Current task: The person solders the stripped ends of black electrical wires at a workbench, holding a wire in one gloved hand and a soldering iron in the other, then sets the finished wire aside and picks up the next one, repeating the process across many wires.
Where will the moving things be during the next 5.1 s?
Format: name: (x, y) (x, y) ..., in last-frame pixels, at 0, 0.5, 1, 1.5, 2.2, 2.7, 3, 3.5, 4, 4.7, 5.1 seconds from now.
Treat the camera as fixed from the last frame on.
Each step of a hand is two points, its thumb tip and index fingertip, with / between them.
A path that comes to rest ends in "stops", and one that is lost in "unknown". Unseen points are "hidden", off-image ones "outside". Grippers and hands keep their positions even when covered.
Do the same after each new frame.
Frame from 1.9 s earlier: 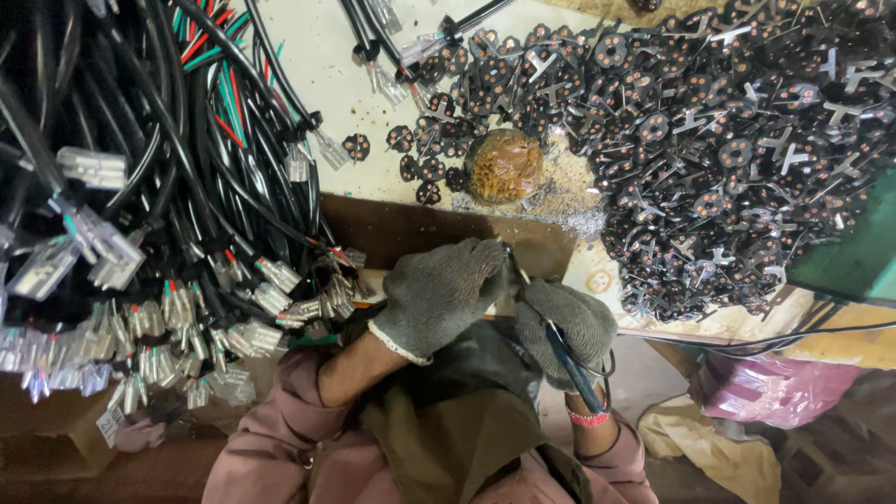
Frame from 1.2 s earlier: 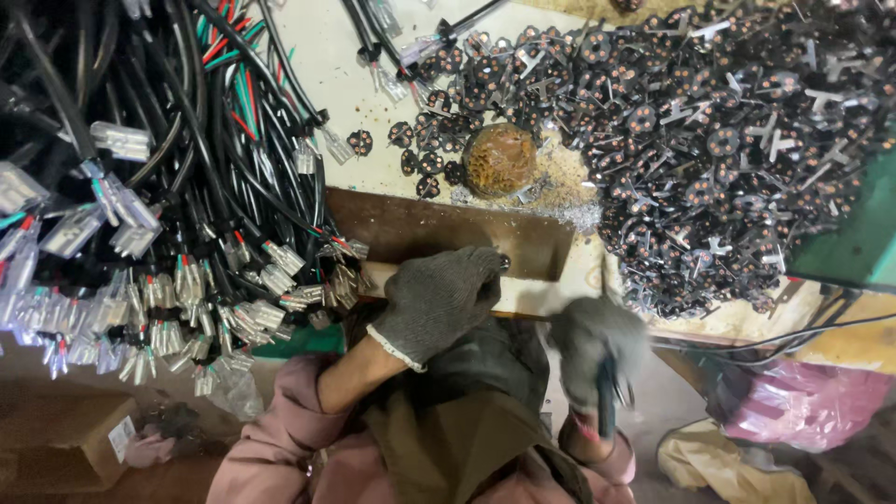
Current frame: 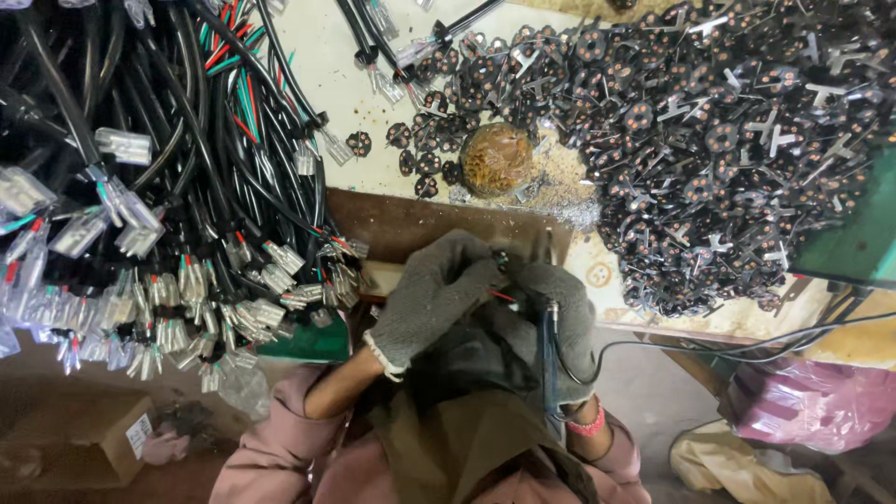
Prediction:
blue-handled soldering iron: (550, 329) (572, 325) (586, 321) (567, 310) (595, 312) (585, 312) (580, 330) (584, 325) (545, 323) (558, 313) (553, 315)
black cable with red and green leads: (497, 287) (502, 271) (494, 270) (500, 261) (515, 260) (516, 255) (516, 261) (507, 267) (496, 274) (504, 260) (511, 265)
left hand: (490, 267)/(489, 267) (493, 290)/(509, 259) (489, 284)/(491, 268) (493, 289)/(501, 263) (510, 279)/(510, 267) (511, 277)/(513, 262) (508, 277)/(507, 262) (450, 152)/(447, 143) (484, 304)/(488, 289) (490, 268)/(492, 248) (491, 288)/(506, 251)
right hand: (502, 314)/(525, 280) (519, 288)/(559, 275) (522, 292)/(564, 270) (514, 285)/(552, 261) (524, 288)/(525, 280) (534, 276)/(556, 268) (536, 285)/(545, 274) (541, 281)/(586, 280) (511, 277)/(539, 259) (519, 267)/(552, 254) (511, 279)/(537, 254)

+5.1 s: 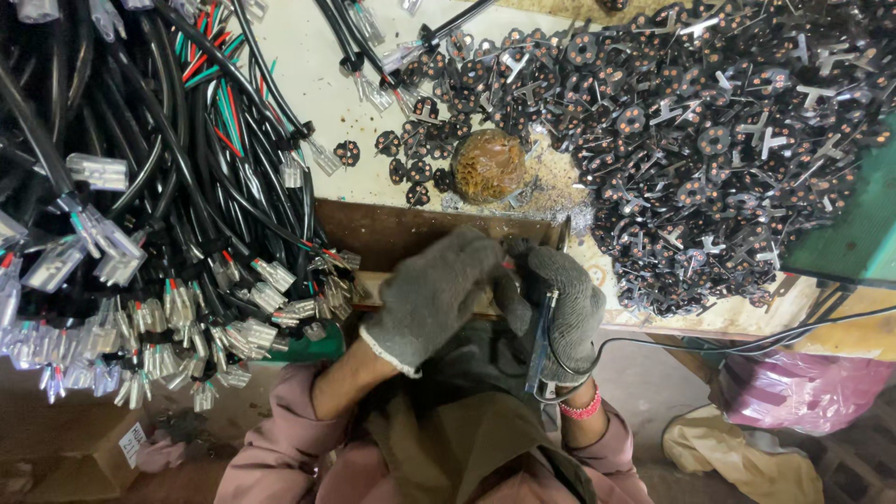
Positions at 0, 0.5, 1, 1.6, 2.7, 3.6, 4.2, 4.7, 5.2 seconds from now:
blue-handled soldering iron: (546, 315) (547, 311) (555, 344) (546, 351) (553, 337) (557, 346) (558, 348) (578, 352) (615, 316)
black cable with red and green leads: (503, 266) (497, 258) (497, 256) (496, 262) (500, 255) (506, 262) (506, 264) (505, 263) (478, 256)
small round black contact disc: (507, 256) (500, 248) (500, 250) (497, 257) (503, 251) (510, 256) (508, 260) (508, 259) (480, 252)
left hand: (484, 289)/(497, 253) (487, 270)/(484, 252) (489, 271)/(484, 253) (496, 289)/(488, 274) (498, 279)/(497, 249) (502, 283)/(501, 264) (500, 285)/(495, 273) (500, 284)/(497, 267) (472, 270)/(475, 251)
right hand: (503, 279)/(528, 254) (498, 271)/(516, 245) (528, 323)/(541, 299) (513, 326)/(526, 309) (524, 316)/(536, 296) (522, 322)/(537, 302) (529, 323)/(542, 304) (558, 311)/(570, 291) (575, 255)/(579, 253)

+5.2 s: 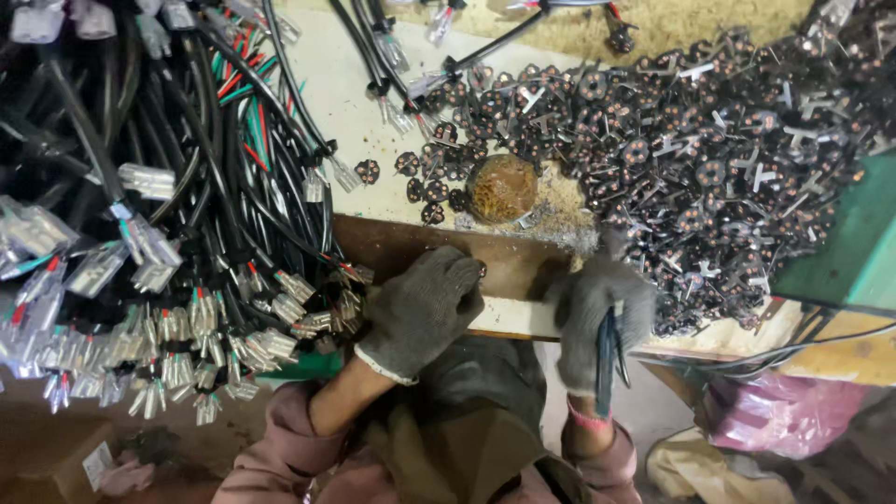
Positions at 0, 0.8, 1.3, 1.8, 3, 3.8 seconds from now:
blue-handled soldering iron: (609, 336) (568, 262) (607, 352) (562, 325) (585, 307) (586, 360)
black cable with red and green leads: (479, 274) (476, 243) (467, 250) (498, 276) hidden hidden
black cable with red and green leads: (353, 35) (353, 35) (353, 35) (353, 35) outside (493, 306)
small round black contact disc: (482, 270) (479, 239) (471, 246) (503, 273) hidden hidden
left hand: (473, 288)/(477, 270) (472, 256)/(461, 246) (467, 268)/(465, 256) (494, 303)/(490, 279) (332, 31)/(305, 4) (484, 314)/(479, 309)
right hand: (571, 276)/(575, 274) (537, 188)/(549, 175) (562, 261)/(572, 252) (527, 284)/(551, 273) (561, 262)/(590, 256) (528, 307)/(532, 299)

